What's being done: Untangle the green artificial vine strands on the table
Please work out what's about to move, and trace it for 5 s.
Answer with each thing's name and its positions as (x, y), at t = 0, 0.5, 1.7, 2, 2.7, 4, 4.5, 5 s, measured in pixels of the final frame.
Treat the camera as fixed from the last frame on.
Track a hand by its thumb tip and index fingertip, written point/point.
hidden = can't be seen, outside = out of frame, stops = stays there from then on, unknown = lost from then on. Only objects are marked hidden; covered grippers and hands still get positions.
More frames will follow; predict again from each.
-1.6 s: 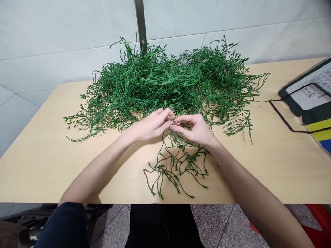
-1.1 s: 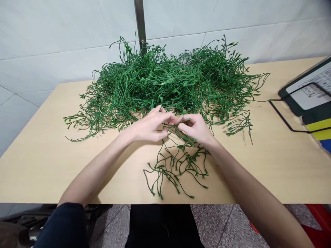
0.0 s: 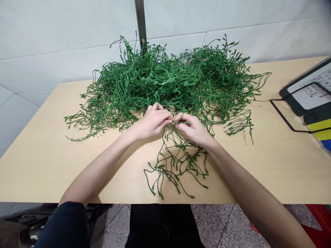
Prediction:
small tangle of green artificial vine strands: (173, 125) (173, 126) (175, 127) (175, 125) (175, 125) (176, 126) (175, 124) (174, 118)
left hand: (171, 120)/(169, 125) (171, 120)/(168, 126) (173, 123)/(169, 128) (173, 121)/(168, 127) (176, 122)/(166, 129) (175, 123)/(169, 132) (176, 121)/(170, 129) (172, 115)/(170, 121)
right hand: (177, 126)/(174, 125) (176, 127)/(174, 125) (179, 126)/(177, 129) (178, 126)/(175, 128) (174, 124)/(176, 128) (177, 126)/(175, 127) (175, 124)/(175, 125) (176, 117)/(178, 114)

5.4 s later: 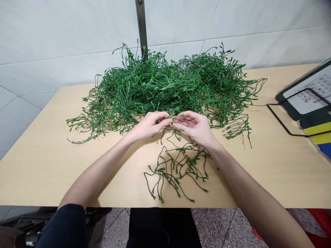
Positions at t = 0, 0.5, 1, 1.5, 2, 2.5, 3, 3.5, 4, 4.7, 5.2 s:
left hand: (172, 120)/(167, 127) (171, 123)/(171, 125) (170, 122)/(168, 123) (166, 125)/(163, 125) (166, 123)/(170, 121) (169, 119)/(170, 118) (167, 116)/(164, 122) (172, 123)/(173, 123) (170, 118)/(166, 124) (171, 119)/(166, 128) (173, 129)/(170, 130)
right hand: (172, 127)/(176, 120) (172, 125)/(172, 120) (174, 121)/(175, 123) (177, 118)/(177, 121) (181, 113)/(181, 117) (182, 111)/(183, 117) (175, 127)/(178, 110) (175, 119)/(177, 120) (170, 124)/(173, 119) (173, 126)/(170, 124) (177, 128)/(169, 126)

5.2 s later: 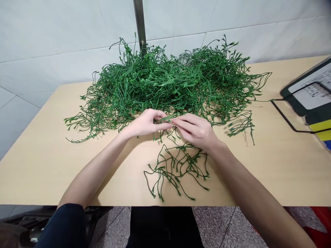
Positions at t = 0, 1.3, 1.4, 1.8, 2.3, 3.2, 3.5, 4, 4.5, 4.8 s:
left hand: (173, 127)/(169, 128) (172, 121)/(167, 126) (173, 123)/(168, 125) (168, 110)/(167, 114) (171, 117)/(171, 112) (168, 120)/(172, 115) (171, 119)/(170, 118) (168, 117)/(171, 113) (168, 118)/(169, 120) (172, 121)/(172, 123)
right hand: (177, 126)/(168, 124) (174, 122)/(168, 123) (173, 122)/(168, 124) (172, 122)/(173, 124) (171, 120)/(173, 120) (176, 117)/(181, 115) (175, 117)/(177, 115) (172, 121)/(172, 116) (174, 121)/(170, 116) (172, 123)/(173, 126)

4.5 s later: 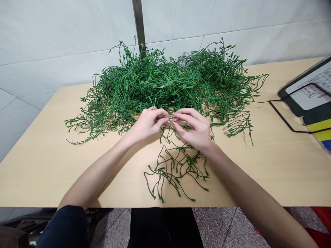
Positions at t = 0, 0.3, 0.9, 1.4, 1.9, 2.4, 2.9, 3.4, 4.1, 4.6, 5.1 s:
right hand: (173, 122)/(170, 117) (172, 124)/(172, 127) (176, 116)/(181, 99) (179, 121)/(168, 120) (178, 119)/(171, 119) (173, 122)/(173, 126) (174, 124)/(168, 122) (176, 122)/(171, 124) (171, 123)/(169, 124) (175, 121)/(170, 122) (179, 114)/(177, 128)

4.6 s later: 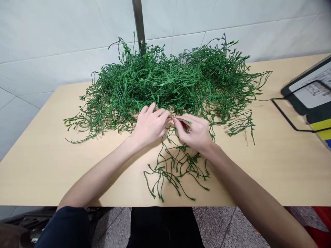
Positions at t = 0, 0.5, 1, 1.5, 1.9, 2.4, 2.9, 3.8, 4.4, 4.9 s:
left hand: (166, 119)/(167, 119) (171, 118)/(170, 119) (170, 118)/(169, 124) (171, 120)/(171, 125) (170, 120)/(170, 124) (166, 120)/(167, 123) (161, 113)/(171, 110) (166, 117)/(174, 118) (168, 115)/(167, 122) (171, 120)/(170, 122)
right hand: (175, 120)/(170, 121) (179, 113)/(177, 127) (177, 122)/(168, 115) (178, 123)/(168, 117) (179, 123)/(167, 118) (178, 124)/(168, 123) (179, 116)/(177, 117) (178, 116)/(174, 117) (187, 109)/(181, 106) (175, 119)/(169, 117)

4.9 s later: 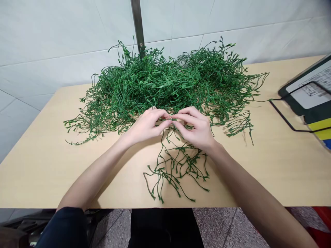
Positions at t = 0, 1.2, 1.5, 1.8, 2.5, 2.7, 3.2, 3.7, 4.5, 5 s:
right hand: (175, 120)/(168, 118) (173, 120)/(176, 128) (175, 124)/(170, 123) (173, 125)/(170, 124) (173, 123)/(171, 125) (171, 126)/(171, 126) (169, 121)/(172, 130) (174, 126)/(168, 123) (175, 125)/(164, 119) (174, 124)/(168, 124)

